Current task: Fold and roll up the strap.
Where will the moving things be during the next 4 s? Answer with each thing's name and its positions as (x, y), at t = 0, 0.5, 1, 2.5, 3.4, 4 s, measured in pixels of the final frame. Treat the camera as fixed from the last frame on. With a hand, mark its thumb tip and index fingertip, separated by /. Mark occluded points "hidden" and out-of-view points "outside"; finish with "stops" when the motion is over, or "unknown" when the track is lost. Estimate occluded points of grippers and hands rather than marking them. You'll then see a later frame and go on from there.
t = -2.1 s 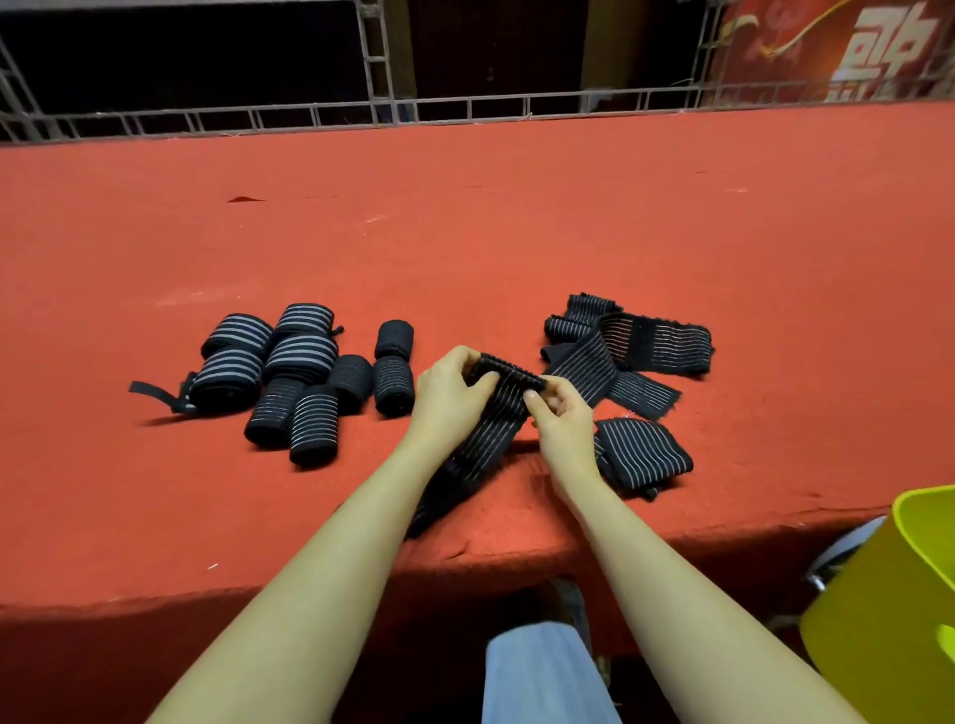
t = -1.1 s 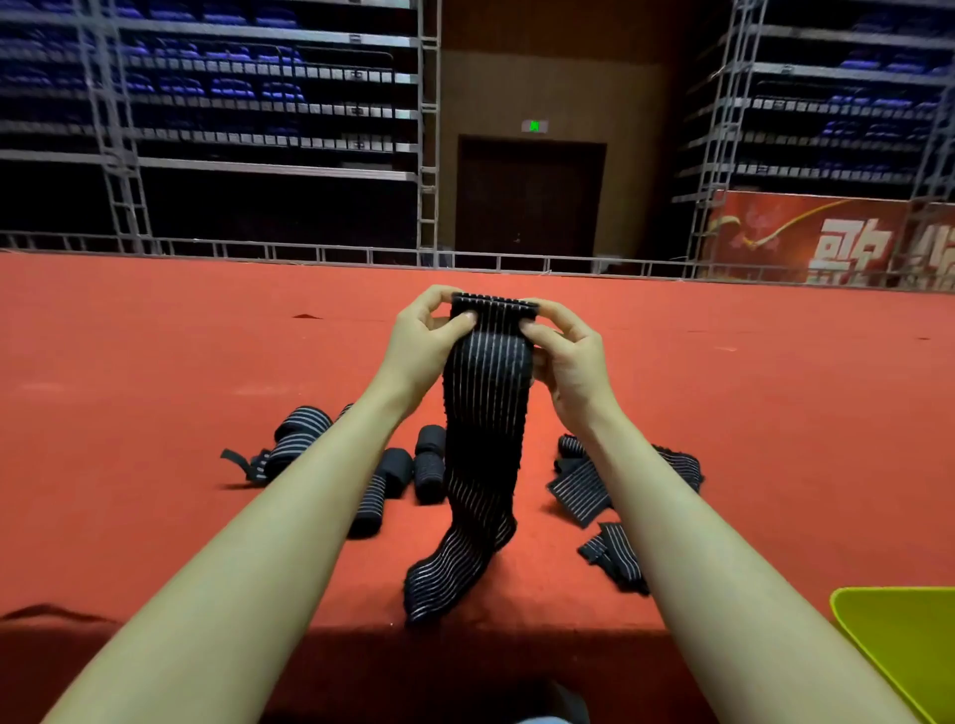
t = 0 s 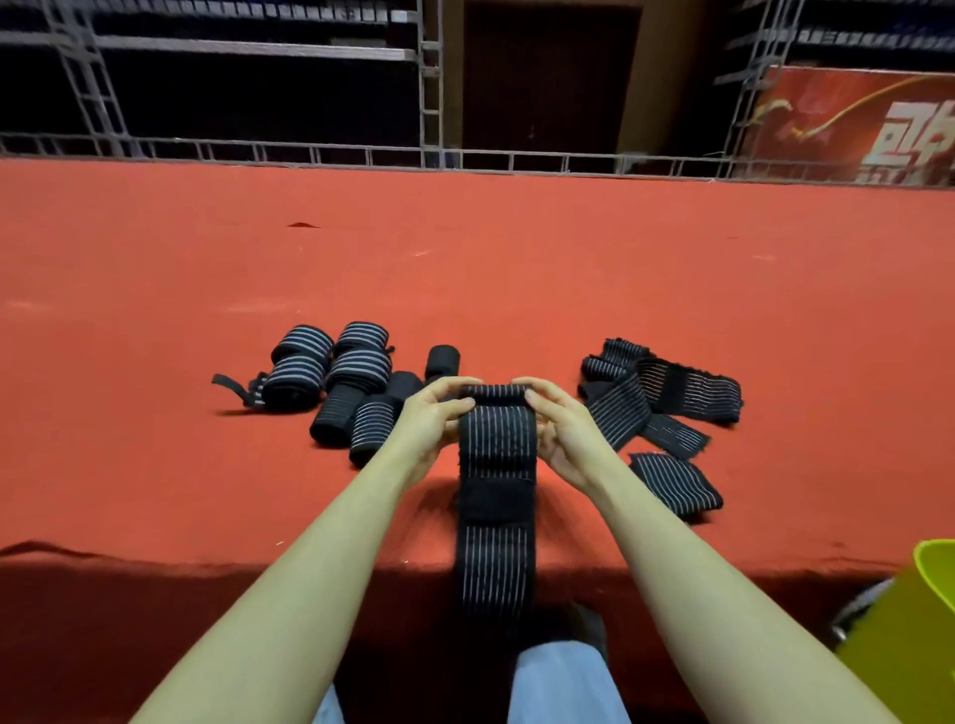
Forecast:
black striped elastic strap: (497, 485) (495, 507) (495, 519) (491, 516) (486, 494) (485, 479)
left hand: (469, 407)/(484, 391) (477, 437)/(478, 426) (474, 456)/(477, 446) (478, 449)/(482, 431) (472, 469)/(479, 434) (465, 469)/(476, 430)

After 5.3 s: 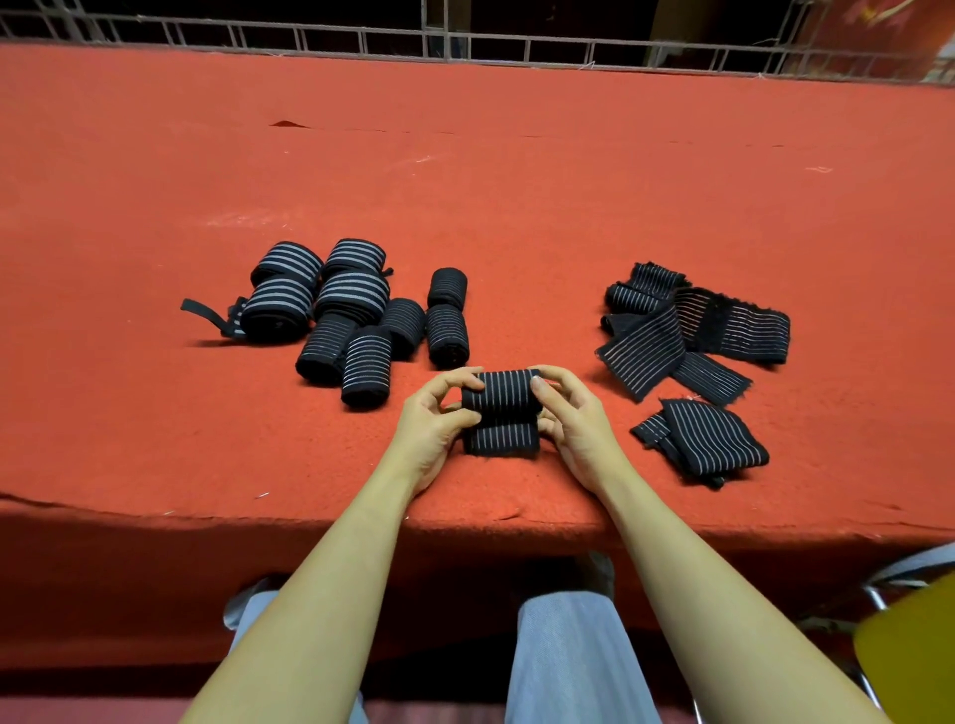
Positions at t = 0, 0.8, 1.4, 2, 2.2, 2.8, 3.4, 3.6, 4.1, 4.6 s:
black striped elastic strap: (501, 406) (466, 367) (418, 371) stops
black striped elastic strap: (707, 439) (707, 439) (707, 439) (707, 439) (707, 439) (632, 433) (533, 399) (533, 384) (549, 407) (548, 408)
left hand: (480, 422)/(486, 385) (442, 381)/(429, 370) (397, 375)/(401, 377) (568, 388)/(581, 372) (633, 411)/(638, 392) (625, 415)/(615, 410) (499, 362)/(504, 362) (494, 342)/(501, 343) (523, 354)/(526, 350) (541, 360)/(542, 347)
right hand: (531, 381)/(527, 372) (458, 396)/(479, 357) (420, 382)/(425, 364) (635, 386)/(636, 368) (679, 406)/(679, 373) (673, 395)/(652, 382) (579, 382)/(565, 380) (567, 365)/(576, 379) (574, 362)/(560, 328) (576, 357)/(562, 337)

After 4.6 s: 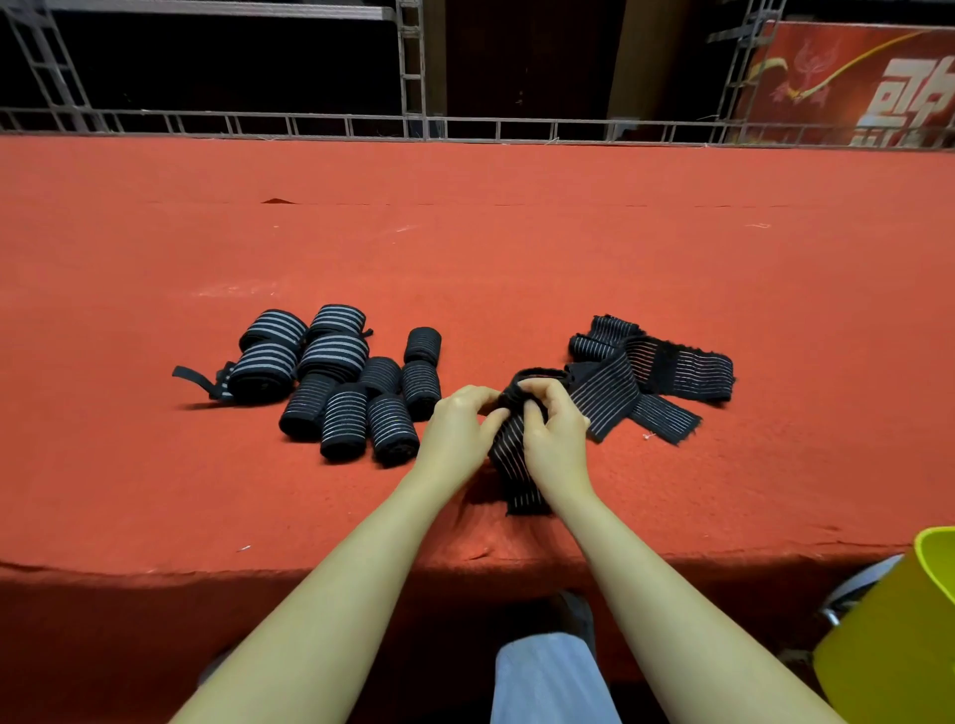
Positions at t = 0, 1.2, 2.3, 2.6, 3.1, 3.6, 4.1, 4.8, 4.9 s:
black striped elastic strap: (516, 452) (512, 474) (537, 488) (530, 486) (524, 474) (542, 487) (548, 501) (528, 496) (531, 490)
black striped strap with velcro patch: (655, 366) (655, 366) (652, 367) (637, 394) (599, 390) (596, 409) (630, 424) (597, 422) (587, 421)
left hand: (503, 407)/(503, 396) (495, 388)/(507, 371) (547, 407)/(528, 417) (531, 404)/(541, 365) (511, 395)/(519, 398) (551, 376)/(543, 367) (599, 395)/(600, 385) (565, 397)/(555, 393) (543, 398)/(535, 397)
right hand: (532, 403)/(516, 386) (502, 411)/(505, 392) (593, 411)/(584, 402) (558, 396)/(544, 390) (559, 430)/(568, 382) (631, 401)/(612, 377) (678, 387)/(697, 379) (640, 377)/(635, 370) (622, 378)/(619, 368)

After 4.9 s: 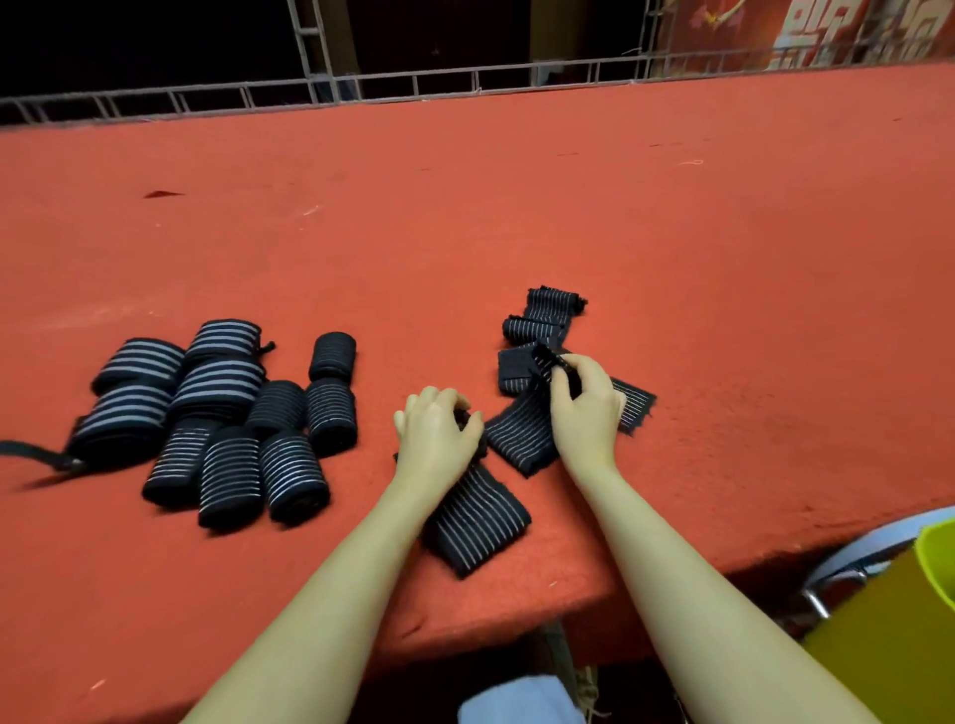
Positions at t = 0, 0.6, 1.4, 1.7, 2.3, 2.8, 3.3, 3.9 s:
black striped elastic strap: (475, 515) (440, 486) (412, 515) (396, 487) (403, 543) stops
black striped strap with velcro patch: (530, 421) (478, 428) (434, 450) (422, 452) (357, 444) (374, 450) (372, 445) (366, 432)
left hand: (474, 406)/(466, 405) (367, 357)/(383, 333) (303, 303)/(308, 295) (290, 327)/(317, 290) (327, 317)/(330, 260) (329, 330)/(350, 270) (343, 322)/(338, 305) (324, 293)/(326, 270)
right hand: (562, 369)/(557, 357) (455, 337)/(458, 329) (423, 340)/(428, 335) (414, 334)/(422, 325) (374, 300)/(381, 283) (384, 299)/(397, 266) (397, 299)/(418, 251) (407, 293)/(406, 265)

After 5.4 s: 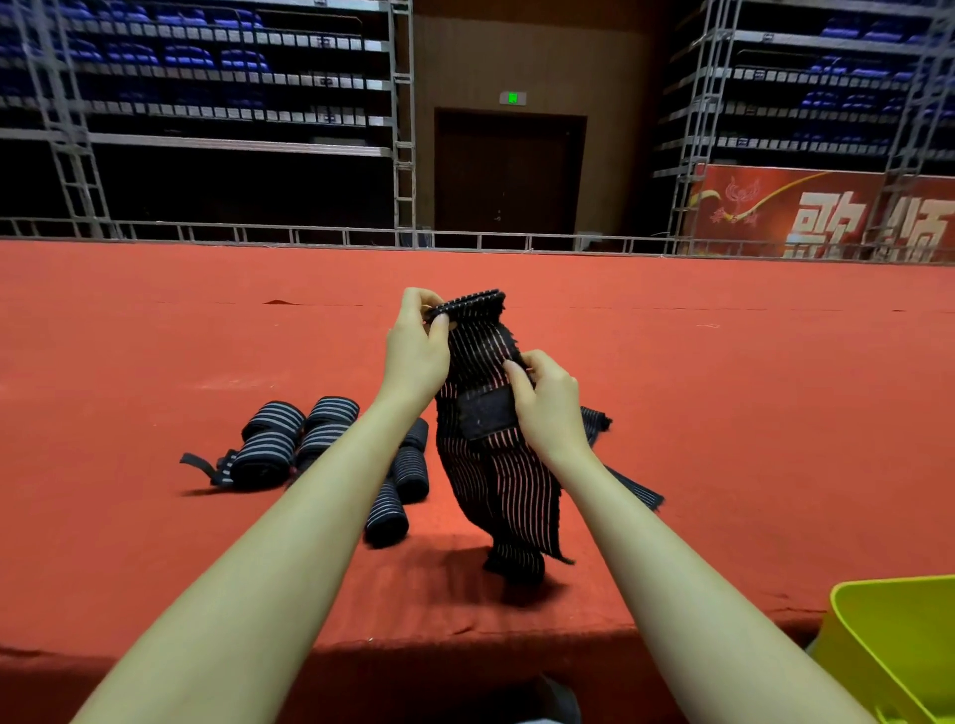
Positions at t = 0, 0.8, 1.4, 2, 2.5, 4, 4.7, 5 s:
black striped elastic strap: (475, 485) (476, 447) (458, 523) (504, 557) (493, 603) (505, 601) (512, 605) (514, 606)
black striped strap with velcro patch: (489, 418) (492, 377) (465, 446) (478, 454) (471, 526) (467, 559) stops
left hand: (441, 311)/(444, 306) (453, 259)/(457, 250) (446, 312)/(450, 311) (423, 263)/(425, 273) (431, 410)/(453, 398) (450, 498)/(455, 474) (460, 498)/(467, 471) (452, 508)/(460, 480)
right hand: (511, 361)/(507, 371) (516, 312)/(515, 328) (503, 330)/(499, 335) (490, 266)/(497, 283) (506, 414)/(491, 397) (489, 482)/(484, 471) (483, 489)/(479, 466) (483, 484)/(482, 477)

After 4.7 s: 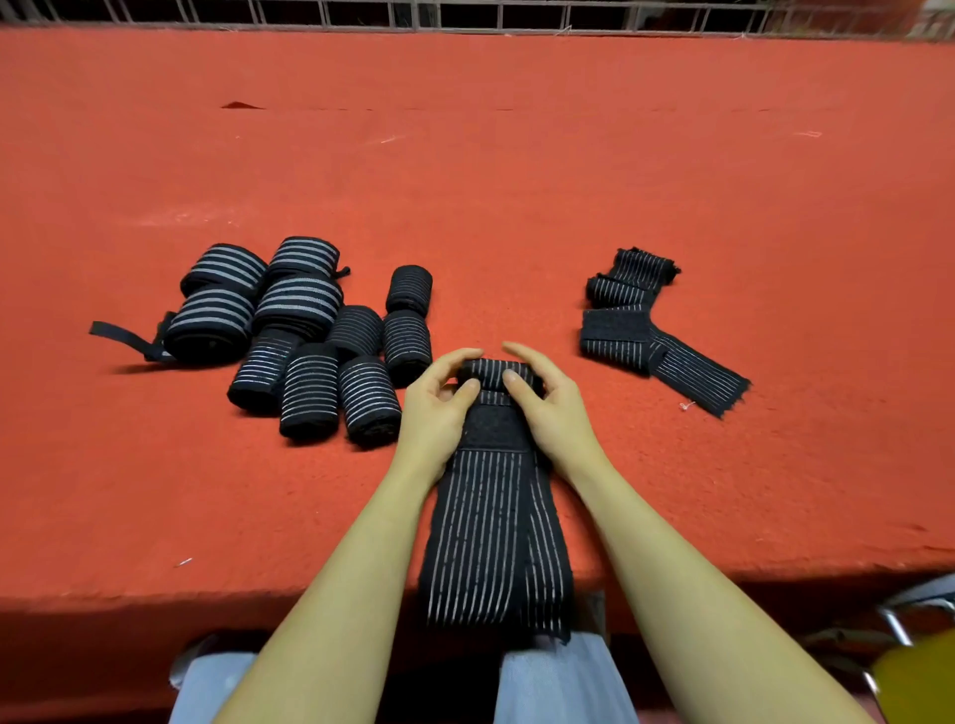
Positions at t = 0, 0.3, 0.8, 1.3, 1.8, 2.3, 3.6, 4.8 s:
black striped elastic strap: (543, 522) (546, 525) (553, 506) (563, 535) (581, 535) (584, 516) (598, 493) (582, 422)
black striped strap with velcro patch: (486, 466) (485, 466) (487, 455) (493, 455) (514, 448) (513, 434) (536, 411) (533, 358)
left hand: (475, 385)/(485, 350) (464, 398)/(475, 363) (466, 378)/(461, 343) (468, 373)/(463, 343) (479, 363)/(480, 337) (466, 361)/(469, 332) (499, 319)/(490, 295) (514, 273)/(510, 260)
right hand: (507, 374)/(502, 341) (507, 369)/(505, 357) (509, 374)/(526, 345) (497, 428)/(522, 433) (547, 426)/(556, 426) (549, 418)/(551, 424) (554, 349)/(563, 330) (546, 290)/(532, 301)

